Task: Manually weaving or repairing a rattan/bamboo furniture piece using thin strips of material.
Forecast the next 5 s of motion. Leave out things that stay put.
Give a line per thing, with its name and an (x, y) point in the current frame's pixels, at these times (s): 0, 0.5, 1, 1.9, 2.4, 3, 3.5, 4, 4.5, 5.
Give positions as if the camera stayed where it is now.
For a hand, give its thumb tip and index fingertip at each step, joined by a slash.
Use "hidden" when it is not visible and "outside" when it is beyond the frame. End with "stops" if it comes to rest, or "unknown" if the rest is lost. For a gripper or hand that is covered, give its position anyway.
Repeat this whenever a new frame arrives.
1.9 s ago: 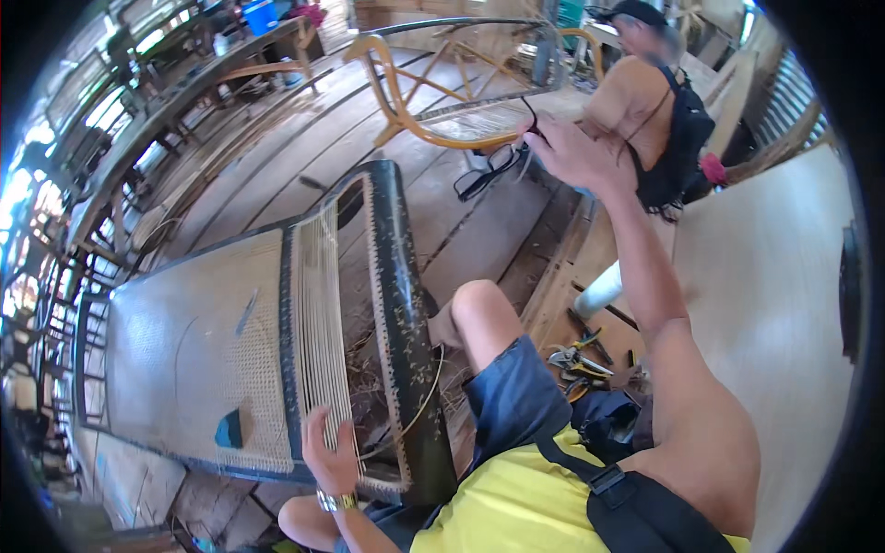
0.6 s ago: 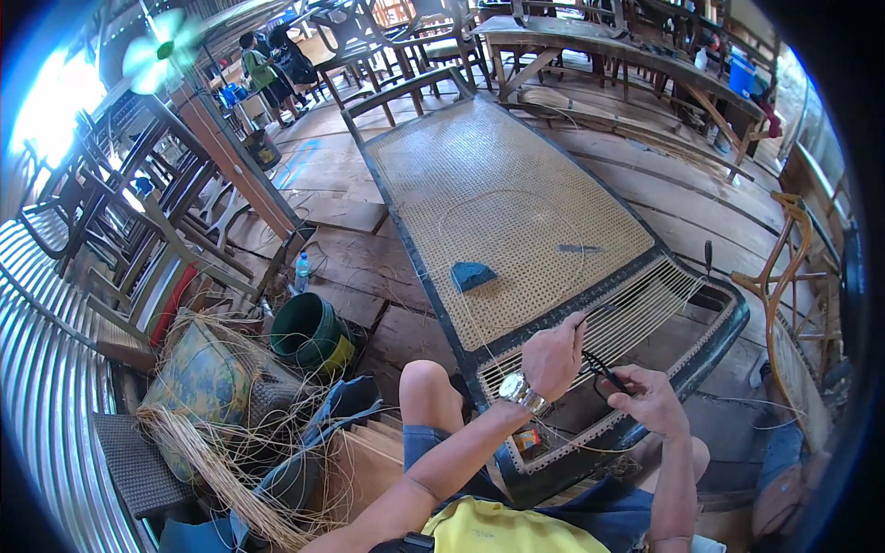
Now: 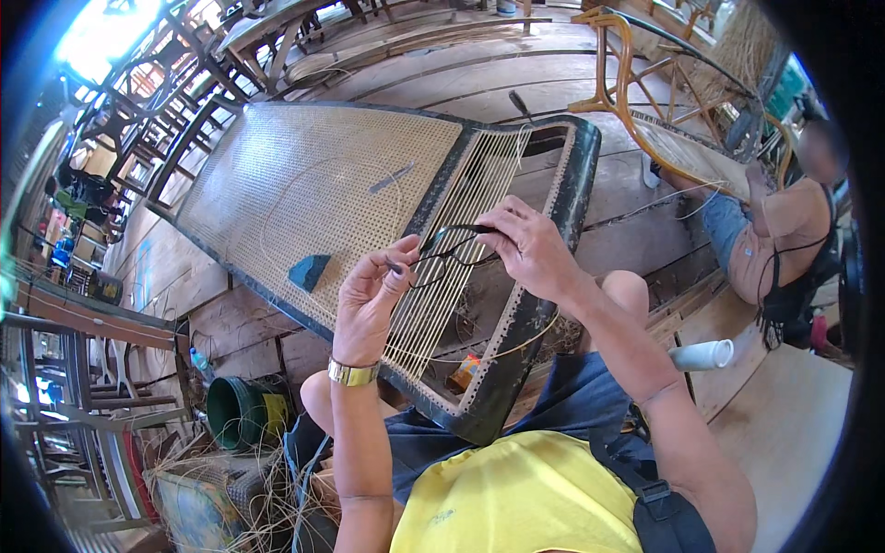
black eyeglasses: (449, 253) (465, 242) (487, 400) hidden hidden hidden hidden hidden hidden hidden
long thin rattan strip: (477, 359) (477, 359) (477, 359) (477, 359) (484, 368) (461, 320) (413, 329) (452, 308) (428, 306) (458, 284)
left hand: (397, 266)/(404, 258) (386, 295)/(379, 268) outside/(266, 519) outside (452, 387)/(449, 374) (339, 348)/(335, 356) (220, 408)/(223, 410) (418, 316)/(418, 309) (271, 374)/(268, 382) (259, 383)/(258, 390)
right hand: (485, 239)/(482, 226) (549, 213)/(554, 199) (638, 457)/(696, 372) (788, 295)/(774, 286) (518, 350)/(517, 308) (582, 278)/(597, 284) (675, 192)/(688, 196) (478, 312)/(474, 292) (581, 232)/(597, 232) (672, 168)/(683, 170)

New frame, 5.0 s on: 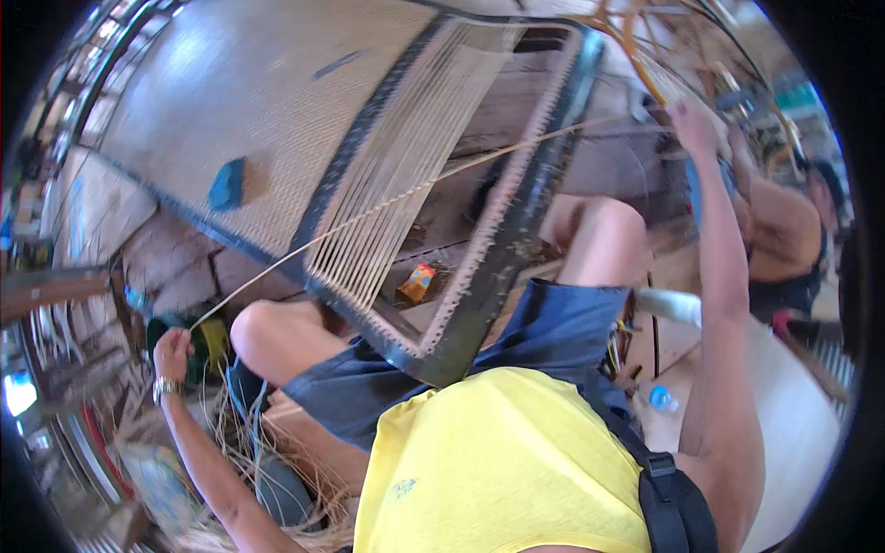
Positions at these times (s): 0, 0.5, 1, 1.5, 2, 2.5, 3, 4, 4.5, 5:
long thin rattan strip: (408, 194) (368, 217) (373, 152) (353, 118) (429, 39) (366, 77) (322, 167) (320, 202) (400, 165) (323, 190)
blue sponge: (227, 184) (227, 184) (208, 215) (260, 157) (423, 137) (390, 172) (571, 47) (517, 81) (427, 135) (518, 70)
left hand: (184, 331)/(185, 338) (352, 225)/(350, 227) (331, 245)/(344, 245) (264, 213)/(279, 210) (392, 114)/(400, 137) (374, 171)/(379, 184) (147, 366)/(144, 363) (150, 382)/(151, 378) (391, 174)/(383, 182) (154, 378)/(155, 388)
right hand: (668, 106)/(678, 112) (372, 153)/(361, 100) (215, 229)/(196, 196) (247, 166)/(265, 152) (473, 112)/(429, 121) (373, 178)/(371, 165) (569, 26)/(562, 28) (509, 57)/(510, 62) (418, 113)/(422, 114) (511, 52)/(511, 53)

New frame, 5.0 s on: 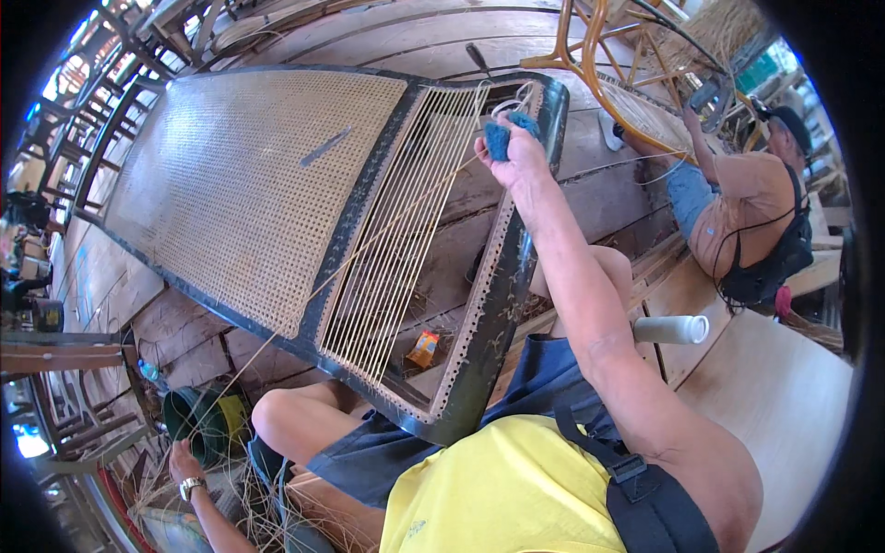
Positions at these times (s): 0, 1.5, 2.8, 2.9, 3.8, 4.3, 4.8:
long thin rattan strip: (339, 270) hidden (594, 275) (595, 272) (455, 290) (453, 291) (449, 295)
blue sponge: (506, 134) hidden (324, 308) stops
yellow-handled pruning shears: hidden hidden (652, 363) (652, 363) (652, 363) (690, 385) (655, 356)
left hand: (182, 436)/(183, 445) (242, 367)/(244, 356) (551, 387)/(550, 375) (553, 390)/(552, 383) (455, 338)/(457, 332) (453, 338)/(455, 330) (448, 342)/(451, 334)
right hand: (498, 118)/(498, 118) (261, 346)/(245, 288) (581, 346)/(581, 338) (579, 342)/(577, 335) (627, 377)/(630, 366) (673, 396)/(678, 393) (641, 381)/(646, 381)

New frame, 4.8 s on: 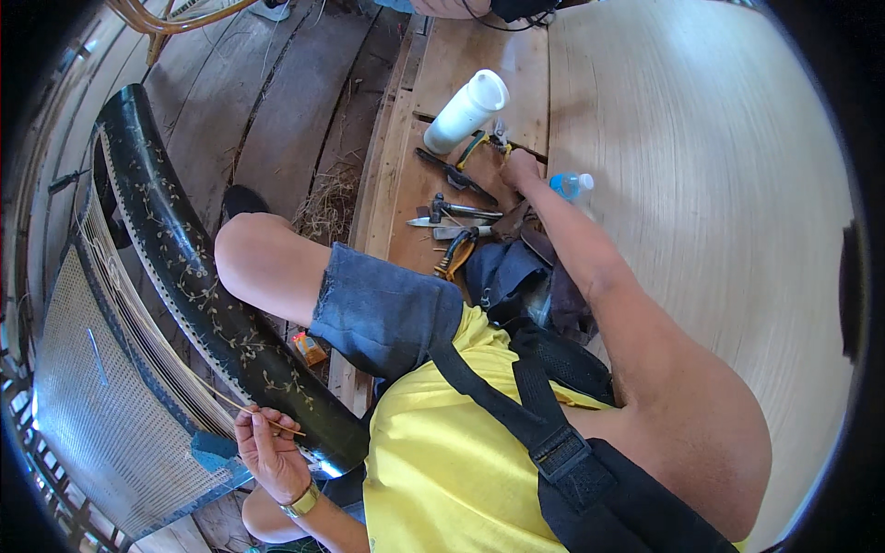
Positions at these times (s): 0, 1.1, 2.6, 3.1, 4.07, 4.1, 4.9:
long thin rattan strip: (214, 391) (179, 335) (148, 388) (147, 379) (154, 403) (155, 407) (163, 431)
black metal spokeshave: (456, 177) (421, 194) (208, 365) (202, 406) (198, 459) (198, 459) (211, 475)
left hand: (255, 418)/(252, 407) (252, 420)/(252, 407) (227, 409)/(223, 398) (213, 422)/(207, 423) (232, 424)/(237, 411) (235, 422)/(240, 410) (228, 482)/(221, 476)
right hand: (506, 169)/(512, 163) (428, 208)/(434, 192) (244, 335)/(249, 309) (228, 336)/(247, 336) (212, 400)/(228, 399) (214, 406)/(230, 403) (221, 418)/(237, 418)

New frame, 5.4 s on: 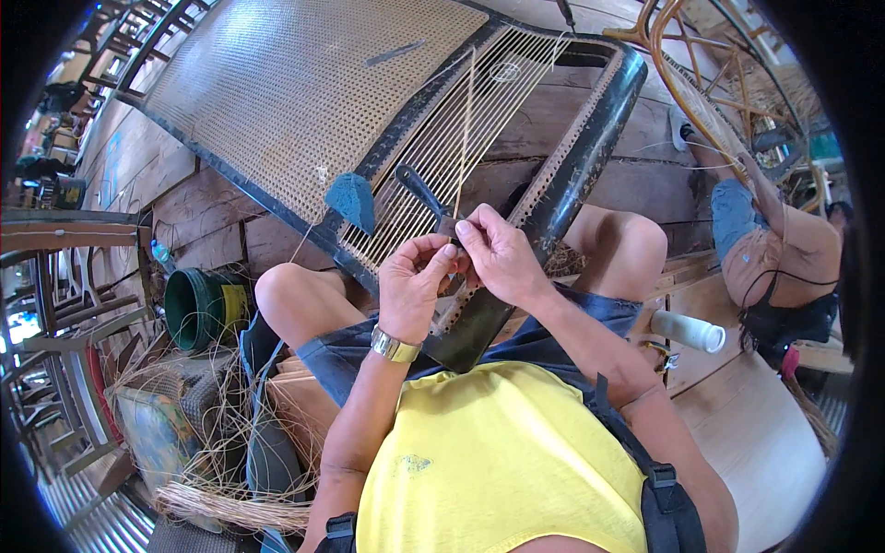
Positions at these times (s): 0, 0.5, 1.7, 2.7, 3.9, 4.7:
long thin rattan strip: (463, 152) (473, 151) (290, 208) (115, 211) (237, 240) (248, 204)
black metal spokeshave: (447, 223) (433, 225) (385, 12) (439, 184) outside (298, 56)
left hand: (447, 247)/(446, 242) (442, 245)/(443, 252) (293, 444)/(300, 455) (145, 242)/(145, 234) (164, 391)/(166, 389) (221, 271)/(228, 270)
right hand: (463, 224)/(465, 236) (444, 227)/(452, 240) (379, 3)/(386, 16) (448, 181)/(457, 170) outside/(502, 1) (305, 46)/(327, 42)

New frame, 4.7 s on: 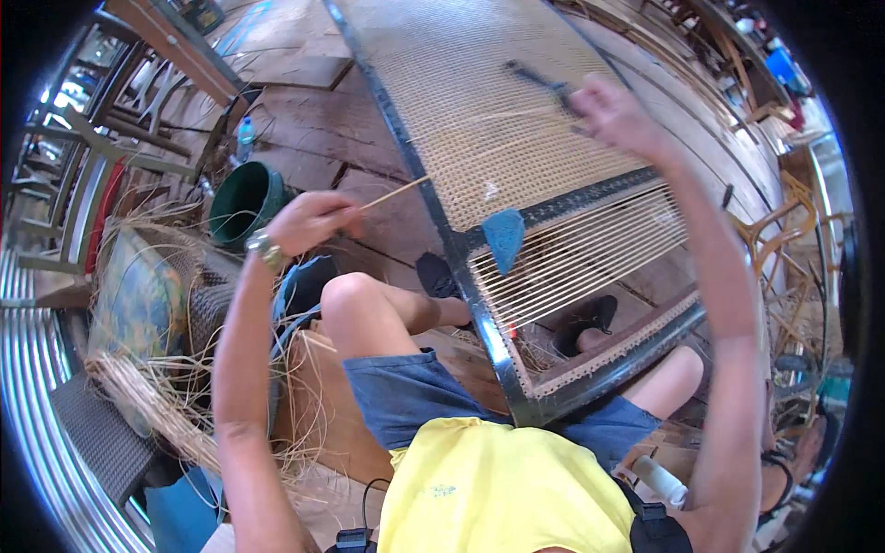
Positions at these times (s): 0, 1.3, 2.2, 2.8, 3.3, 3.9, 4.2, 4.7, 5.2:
long thin rattan strip: (436, 174) (439, 204) (498, 239) (477, 243) (493, 237) (447, 270) (445, 275) (440, 214) (432, 281)
black metal spokeshave: (564, 94) (609, 108) (461, 280) (461, 278) (454, 282) (457, 228) (528, 156) (411, 259) (521, 165)
left hand: (354, 210)/(356, 213) (337, 256)/(341, 261) (465, 302)/(461, 303) (460, 302)/(458, 305) (456, 302)/(455, 303) (414, 330)/(408, 344) (322, 417)/(315, 419) (419, 281)/(417, 291) (293, 446)/(284, 432)
right hand: (580, 94)/(591, 104) (615, 106)/(619, 119) (480, 284)/(487, 283) (475, 279)/(482, 282) (462, 283)/(468, 293) (472, 222)/(480, 238) (534, 154)/(540, 171) (421, 250)/(431, 266) (534, 160)/(537, 178)

